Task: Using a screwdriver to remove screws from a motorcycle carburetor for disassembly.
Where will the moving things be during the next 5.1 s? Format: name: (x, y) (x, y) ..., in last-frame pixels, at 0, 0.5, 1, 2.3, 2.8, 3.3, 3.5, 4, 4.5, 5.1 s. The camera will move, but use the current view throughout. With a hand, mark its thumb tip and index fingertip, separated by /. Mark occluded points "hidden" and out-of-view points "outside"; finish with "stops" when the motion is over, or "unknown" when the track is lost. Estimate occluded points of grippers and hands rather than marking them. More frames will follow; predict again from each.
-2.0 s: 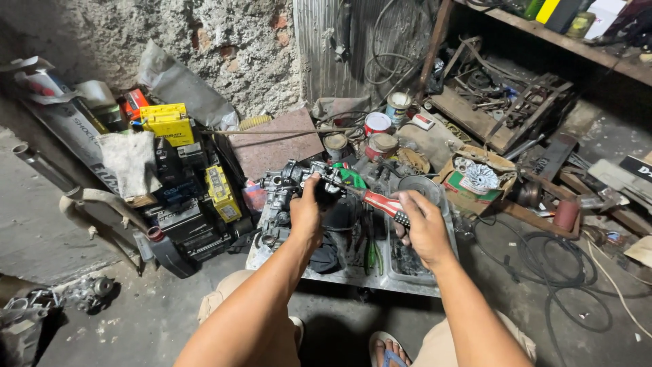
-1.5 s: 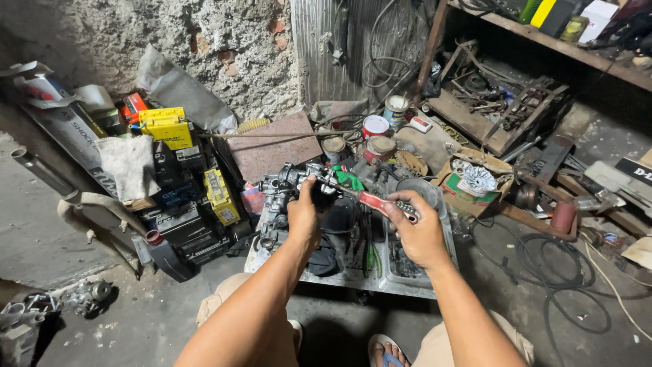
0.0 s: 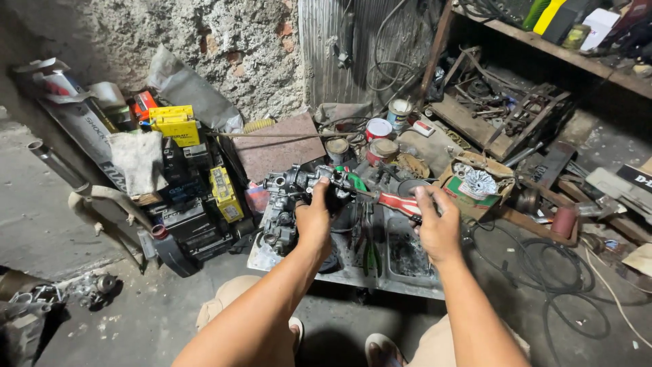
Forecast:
metal motorcycle carburetor: (323, 185) (336, 168) (327, 163) (329, 160) (332, 162) (330, 161) (330, 163) (329, 162) (326, 161) (323, 159)
screwdriver with stars-and-stripes handle: (390, 201) (404, 180) (392, 173) (392, 173) (393, 172) (391, 172) (392, 173) (391, 174) (388, 174) (385, 177)
left hand: (326, 179)/(310, 202) (347, 158)/(324, 186) (335, 157)/(321, 182) (330, 158)/(320, 179) (333, 159)/(324, 178) (333, 156)/(323, 178) (329, 161)/(320, 181) (332, 157)/(320, 177) (335, 151)/(314, 175) (330, 153)/(310, 176)
right hand: (420, 189)/(411, 192) (428, 166)/(426, 176) (408, 162)/(412, 170) (415, 163)/(409, 170) (421, 160)/(411, 170) (418, 163)/(410, 170) (418, 164)/(411, 170) (422, 163)/(408, 171) (410, 172)/(408, 171) (416, 167)/(401, 176)

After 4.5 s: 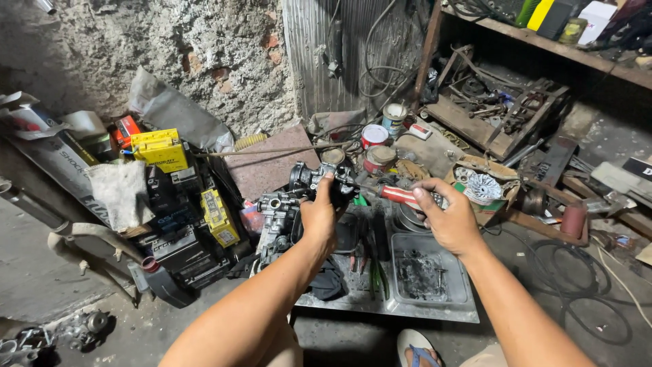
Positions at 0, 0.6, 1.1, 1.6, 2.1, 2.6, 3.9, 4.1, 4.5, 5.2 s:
right hand: (418, 191)/(415, 189) (424, 186)/(407, 195) (410, 194)/(410, 187) (419, 194)/(414, 200) (422, 188)/(421, 188) (419, 193)/(411, 204) (422, 187)/(415, 190) (431, 182)/(415, 191) (422, 190)/(416, 188) (419, 192)/(413, 191)

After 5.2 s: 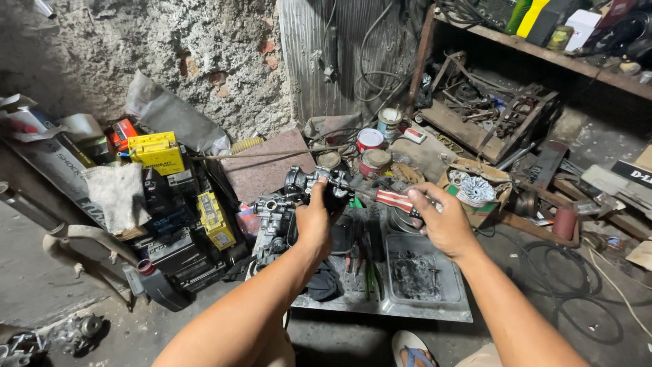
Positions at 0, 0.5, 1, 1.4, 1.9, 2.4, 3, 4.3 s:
right hand: (412, 192)/(406, 192) (423, 185)/(405, 196) (409, 193)/(406, 188) (424, 183)/(402, 193) (418, 187)/(410, 183) (414, 190)/(402, 192) (409, 193)/(410, 184) (416, 190)/(415, 182)

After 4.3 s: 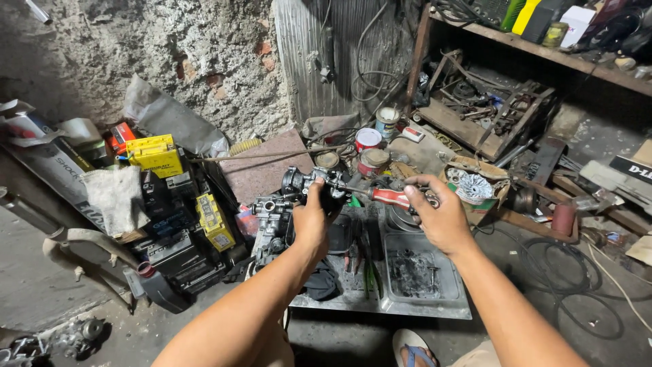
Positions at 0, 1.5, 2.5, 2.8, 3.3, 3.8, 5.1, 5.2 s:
right hand: (412, 188)/(412, 180) (400, 204)/(399, 196) (410, 192)/(394, 196) (399, 205)/(395, 200) (408, 190)/(394, 200) (414, 189)/(413, 187) (408, 193)/(402, 196) (409, 189)/(400, 194)

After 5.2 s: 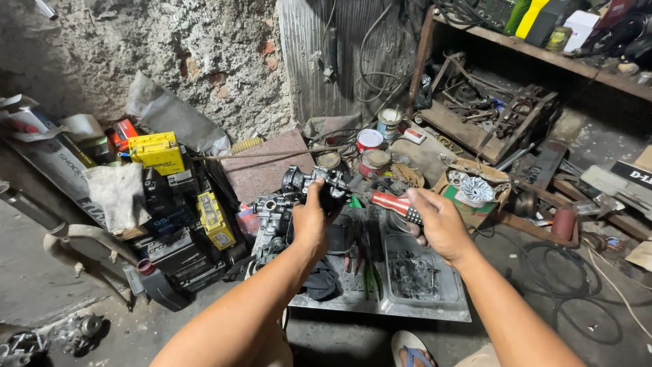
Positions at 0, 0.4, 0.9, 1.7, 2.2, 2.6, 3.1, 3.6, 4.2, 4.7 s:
right hand: (411, 190)/(402, 194) (404, 196)/(406, 191) (400, 195)/(401, 189) (415, 186)/(404, 194) (405, 190)/(412, 181) (411, 192)/(406, 195) (405, 198)/(403, 198) (407, 193)/(403, 191) (434, 181)/(406, 192) (406, 194)/(408, 182)

